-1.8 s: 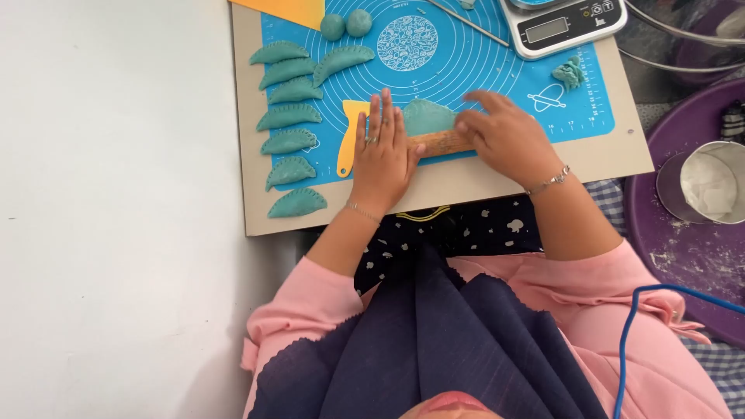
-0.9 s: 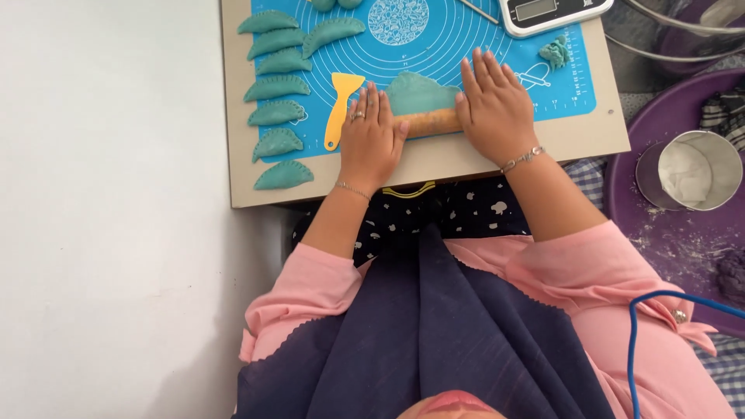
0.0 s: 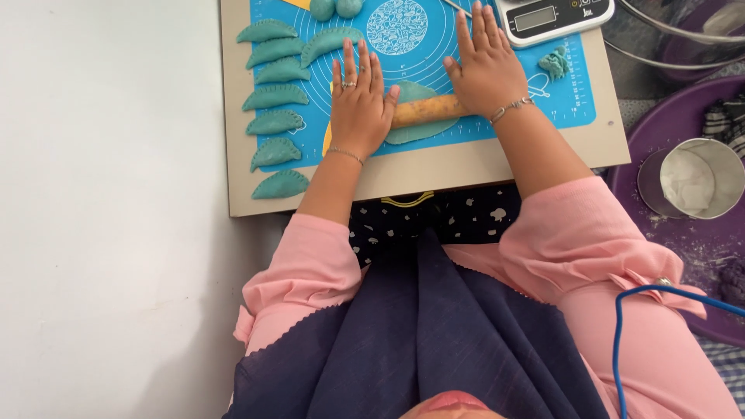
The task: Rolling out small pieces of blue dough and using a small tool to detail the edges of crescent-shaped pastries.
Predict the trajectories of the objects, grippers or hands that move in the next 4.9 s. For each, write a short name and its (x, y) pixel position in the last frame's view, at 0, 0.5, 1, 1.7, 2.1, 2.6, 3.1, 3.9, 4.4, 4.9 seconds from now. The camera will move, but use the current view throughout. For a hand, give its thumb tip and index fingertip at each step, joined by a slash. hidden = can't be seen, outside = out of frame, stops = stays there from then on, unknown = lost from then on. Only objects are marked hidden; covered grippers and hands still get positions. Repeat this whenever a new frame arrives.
wooden rolling pin: (426, 111) (425, 151) (425, 100) (425, 131) (426, 139) (425, 95) (420, 85) (427, 115) (416, 73) (418, 84)
left hand: (396, 87)/(375, 50) (402, 166)/(386, 130) (390, 60)/(366, 30) (393, 118)/(371, 86) (395, 134)/(372, 101) (385, 56)/(358, 30) (386, 34)/(359, 3) (396, 125)/(377, 86) (383, 34)/(356, 0) (385, 55)/(362, 15)
right hand: (446, 57)/(461, 12) (463, 125)/(472, 92) (452, 28)/outside (459, 85)/(477, 45) (462, 99)/(478, 58) (466, 5)/outside outside (468, 96)/(476, 61) (455, 7)/outside (452, 38)/outside

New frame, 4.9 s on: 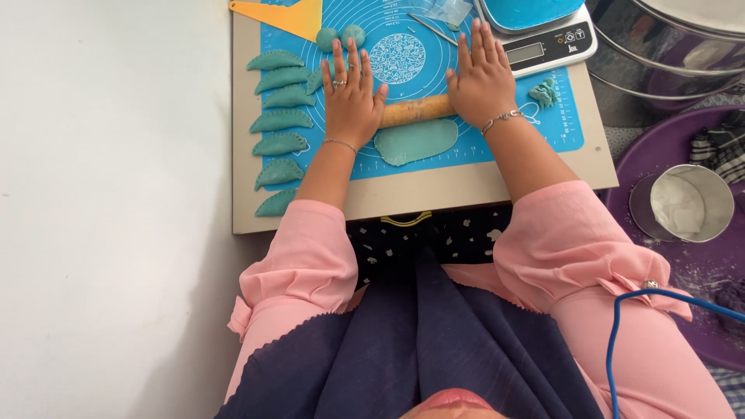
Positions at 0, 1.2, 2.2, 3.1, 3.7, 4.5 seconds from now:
wooden rolling pin: (417, 111) (426, 145) (452, 85) stops
small yellow scraper: (337, 145) (337, 145) (337, 145) (355, 113) (407, 78) (406, 80)
left hand: (386, 84)/(365, 48) (386, 185)/(364, 150) (406, 194)/(394, 166) (401, 192)/(390, 168) (422, 172)/(385, 145) (412, 175)/(383, 146)
right hand: (449, 70)/(462, 32) (477, 160)/(487, 138) (448, 125)/(470, 86) (365, 108)/(353, 117) (407, 78)/(408, 67) (404, 79)/(405, 73)

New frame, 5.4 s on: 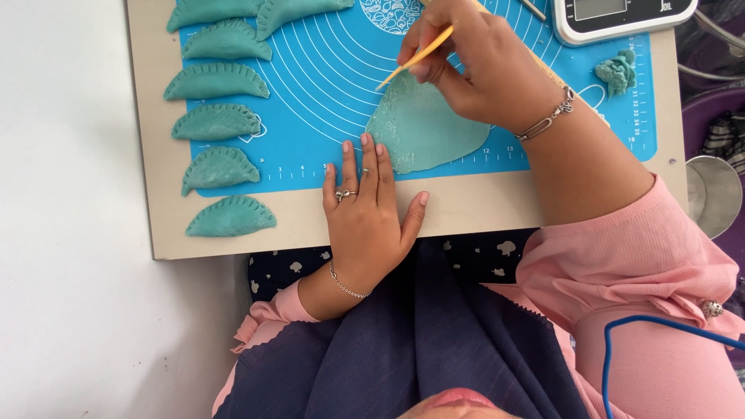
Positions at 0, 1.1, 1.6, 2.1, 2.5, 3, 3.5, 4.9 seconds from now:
small yellow scraper: (416, 57) (429, 63) (423, 67) (406, 87) (403, 96) (410, 84) (470, 41) (411, 79)
right hand: (414, 60)/(422, 45) (418, 67)/(432, 58) (415, 74)/(422, 60) (407, 85)/(417, 77) (422, 85)/(409, 84) (415, 79)/(422, 74) (445, 31)/(450, 29) unknown

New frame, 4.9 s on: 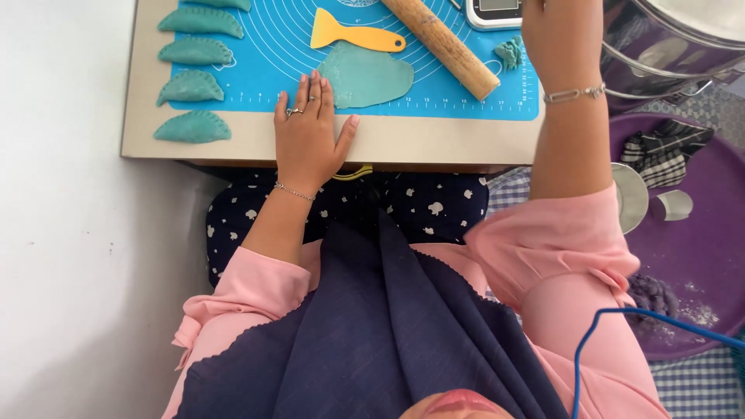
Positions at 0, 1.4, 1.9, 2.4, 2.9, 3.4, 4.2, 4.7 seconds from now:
crumpled lump of blue dough: (509, 52) (509, 52) (509, 52) (507, 50) (508, 59) (509, 55) (509, 59) (506, 67)

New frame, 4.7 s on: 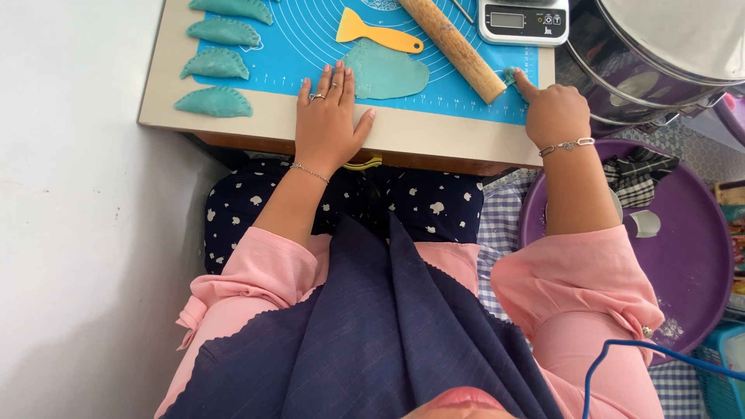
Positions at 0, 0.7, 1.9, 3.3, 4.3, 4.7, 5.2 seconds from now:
crumpled lump of blue dough: (512, 77) (517, 72) (512, 73) (506, 49) stops
left hand: (372, 108)/(351, 70) (373, 109)/(352, 70) (373, 108)/(350, 69) (400, 105)/(373, 66) (401, 108)/(379, 59) stops
right hand: (549, 110)/(515, 71) (542, 64)/(538, 59) (545, 71)/(529, 66) (409, 58)/(389, 58) (392, 65)/(388, 53) (393, 60)/(384, 56) (412, 44)/(395, 39)

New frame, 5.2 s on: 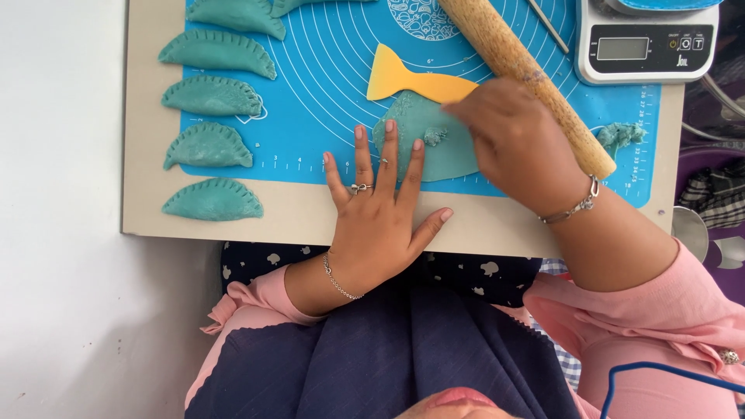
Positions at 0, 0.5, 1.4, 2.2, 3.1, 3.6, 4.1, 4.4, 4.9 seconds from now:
small yellow scraper: (426, 83) (424, 78) (456, 31) stops
flat blue dough sheet: (431, 139) (431, 139) (431, 132) (434, 149) (443, 153) stops
left hand: (451, 210)/(422, 140) (447, 202)/(401, 137) (440, 192)/(388, 140) (445, 195)/(405, 131) (446, 201)/(441, 148) (449, 202)/(435, 150) (440, 196)/(416, 149) (441, 196)/(414, 148) (437, 193)/(408, 146)
right hand: (471, 116)/(446, 109) (446, 103)/(456, 79) (439, 94)/(425, 65) (464, 132)/(450, 142) (464, 126)/(456, 117) (455, 142)/(455, 127) (464, 127)/(462, 128) (469, 117)/(464, 123) (471, 107)/(466, 112)

